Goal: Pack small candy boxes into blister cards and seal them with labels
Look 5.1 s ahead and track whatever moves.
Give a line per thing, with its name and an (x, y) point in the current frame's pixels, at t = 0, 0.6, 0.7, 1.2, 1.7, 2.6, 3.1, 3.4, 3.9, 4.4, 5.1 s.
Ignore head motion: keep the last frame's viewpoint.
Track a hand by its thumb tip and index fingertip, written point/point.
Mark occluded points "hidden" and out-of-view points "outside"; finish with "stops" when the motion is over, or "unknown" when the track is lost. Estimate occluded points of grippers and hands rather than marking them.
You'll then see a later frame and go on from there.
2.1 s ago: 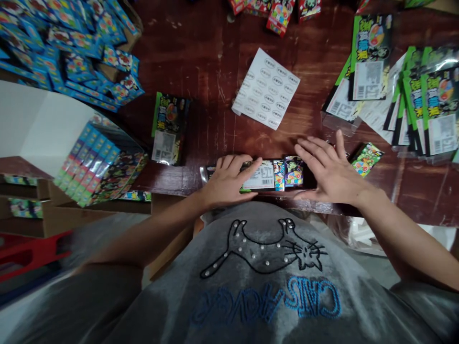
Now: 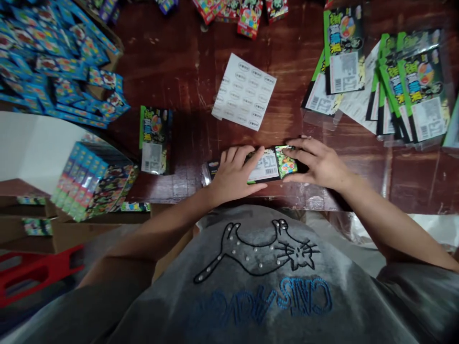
green and black card in clear sleeve: (244, 166) (243, 164) (240, 162) (255, 158) (237, 164) (231, 164) (240, 160) (242, 159) (243, 162) (236, 166) (239, 136)
green candy box: (286, 161) (280, 152) (275, 150) hidden hidden hidden hidden hidden hidden hidden hidden
left hand: (263, 185)/(264, 148) (261, 179)/(258, 143) (261, 175)/(256, 140) (248, 144)/(239, 115) (224, 132)/(229, 134) (223, 130)/(227, 135) (237, 135)/(238, 133) (241, 134)/(240, 134) (239, 136)/(241, 133) (233, 141)/(237, 134) (206, 161)/(189, 131)
right hand: (287, 183)/(284, 153) (281, 171)/(275, 141) (277, 172)/(271, 140) (267, 131)/(268, 121) (256, 143)/(264, 128) (236, 129)/(244, 133) (226, 91)/(201, 86) (225, 96)/(226, 91) (240, 118)/(234, 103) (243, 135)/(224, 94) (278, 138)/(309, 100)

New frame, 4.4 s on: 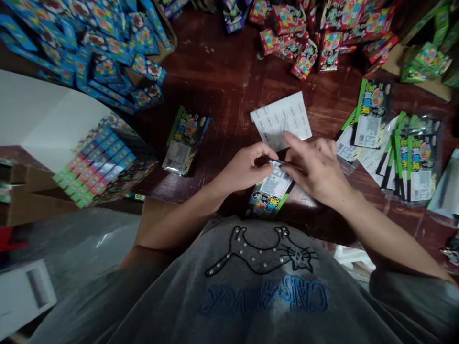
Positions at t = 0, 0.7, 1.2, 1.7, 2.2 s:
green and black card in clear sleeve: (270, 191) (278, 163) (269, 193) (265, 199) (265, 201)
left hand: (271, 167)/(275, 161) (246, 181)/(236, 149) (262, 192)/(265, 170) (261, 180)/(261, 175) (262, 189)/(261, 181)
right hand: (283, 166)/(282, 132) (311, 175)/(345, 153) (284, 186)/(314, 158) (283, 186)/(309, 148) (284, 189)/(305, 148)

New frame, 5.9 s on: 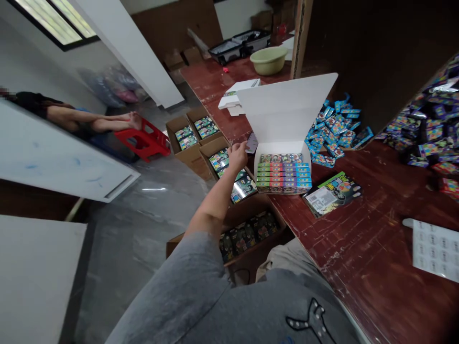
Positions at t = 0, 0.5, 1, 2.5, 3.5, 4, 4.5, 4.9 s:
green and black card in clear sleeve: hidden hidden (377, 283) (385, 292) (377, 274) (386, 261) (375, 258) (375, 243)
left hand: (243, 152)/(246, 141) (227, 159)/(215, 143) (398, 283)/(394, 269) (407, 291)/(396, 285) (399, 294)/(391, 277) (397, 258)/(379, 237) (378, 272)/(353, 225) (379, 250)/(356, 214)

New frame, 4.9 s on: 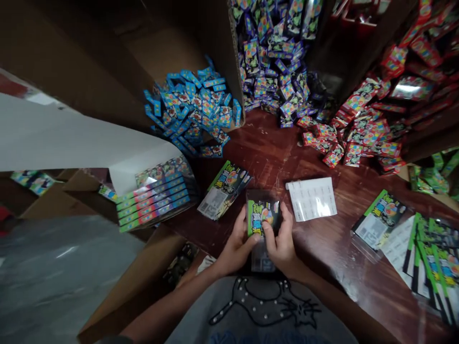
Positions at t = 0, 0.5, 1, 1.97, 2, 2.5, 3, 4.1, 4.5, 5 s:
green and black card in clear sleeve: (263, 229) (274, 231) (274, 231) (274, 231) (274, 231) (274, 231) (274, 231) (274, 231) (277, 235) (257, 245)
blue candy box: hidden hidden (288, 186) (304, 245) (304, 246) (302, 246) (302, 246) (302, 246) (302, 246) (313, 237)
purple candy box: hidden hidden (312, 183) (305, 242) (304, 242) (306, 243) (306, 243) (306, 243) (312, 242) (306, 246)
green candy box: hidden hidden hidden (455, 199) (455, 199) (421, 175) hidden (379, 295) (369, 276) (369, 276)
left hand: (260, 240)/(248, 205) (218, 152)/(218, 142) (285, 191)/(282, 176) (302, 259)/(309, 230) (302, 259)/(309, 230) (318, 243)/(323, 216) (339, 173)/(346, 151) (308, 269)/(338, 242) (259, 251)/(288, 269) (272, 261)/(276, 230)
right hand: (266, 227)/(282, 203) (283, 111)/(310, 87) (317, 205)/(322, 170) (316, 274)/(339, 228) (324, 268)/(349, 224) (413, 176)/(443, 169) unknown

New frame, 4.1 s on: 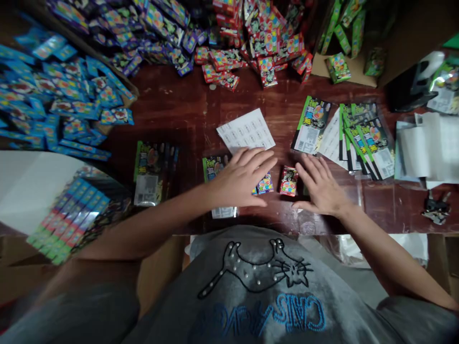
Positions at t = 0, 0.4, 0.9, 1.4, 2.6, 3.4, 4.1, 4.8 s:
green and black card in clear sleeve: (219, 186) (220, 188) (207, 205) (207, 204) (214, 202) (222, 198) (221, 196) (218, 194)
green and black card in clear sleeve: (312, 125) (312, 125) (312, 125) (312, 125) (312, 125) (282, 132) (282, 128) (282, 128)
blue candy box: (255, 188) (255, 188) (255, 172) (240, 194) hidden hidden hidden hidden
purple candy box: (265, 183) (265, 178) (261, 185) (258, 191) (247, 192) hidden hidden hidden
red candy box: (288, 181) (288, 181) (288, 181) (288, 181) (288, 181) (252, 188) (249, 188) hidden
green candy box: (306, 186) (297, 177) (297, 177) (297, 177) (297, 177) (261, 186) (260, 185) (254, 154)
left hand: (260, 200)/(274, 165) (213, 209)/(241, 209) (229, 211)/(220, 184) (227, 212)/(218, 184) (236, 210)/(226, 183) (238, 208)/(235, 177) (239, 206)/(239, 178) (235, 200)/(229, 173)
right hand: (292, 206)/(296, 163) (267, 204)/(258, 166) (257, 189)/(251, 161) (246, 208)/(236, 180) (248, 206)/(231, 183) (260, 201)/(242, 172) (272, 202)/(259, 168) (263, 175)/(259, 142)

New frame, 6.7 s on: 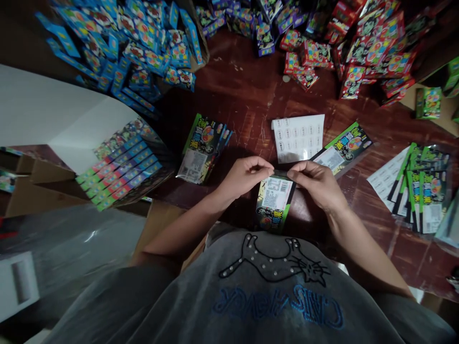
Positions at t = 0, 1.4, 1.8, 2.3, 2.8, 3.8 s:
green and black card in clear sleeve: (275, 202) (274, 200) (277, 208) (273, 214) (292, 204) (281, 219)
left hand: (273, 174)/(272, 174) (271, 173)/(275, 169) (273, 180)/(278, 179) (276, 191)/(272, 184) (267, 207)/(260, 191) (280, 191)/(280, 189)
right hand: (287, 175)/(290, 176) (298, 160)/(290, 135) (284, 187)/(274, 153) (288, 192)/(300, 155) (312, 193)/(352, 168) (296, 198)/(317, 164)

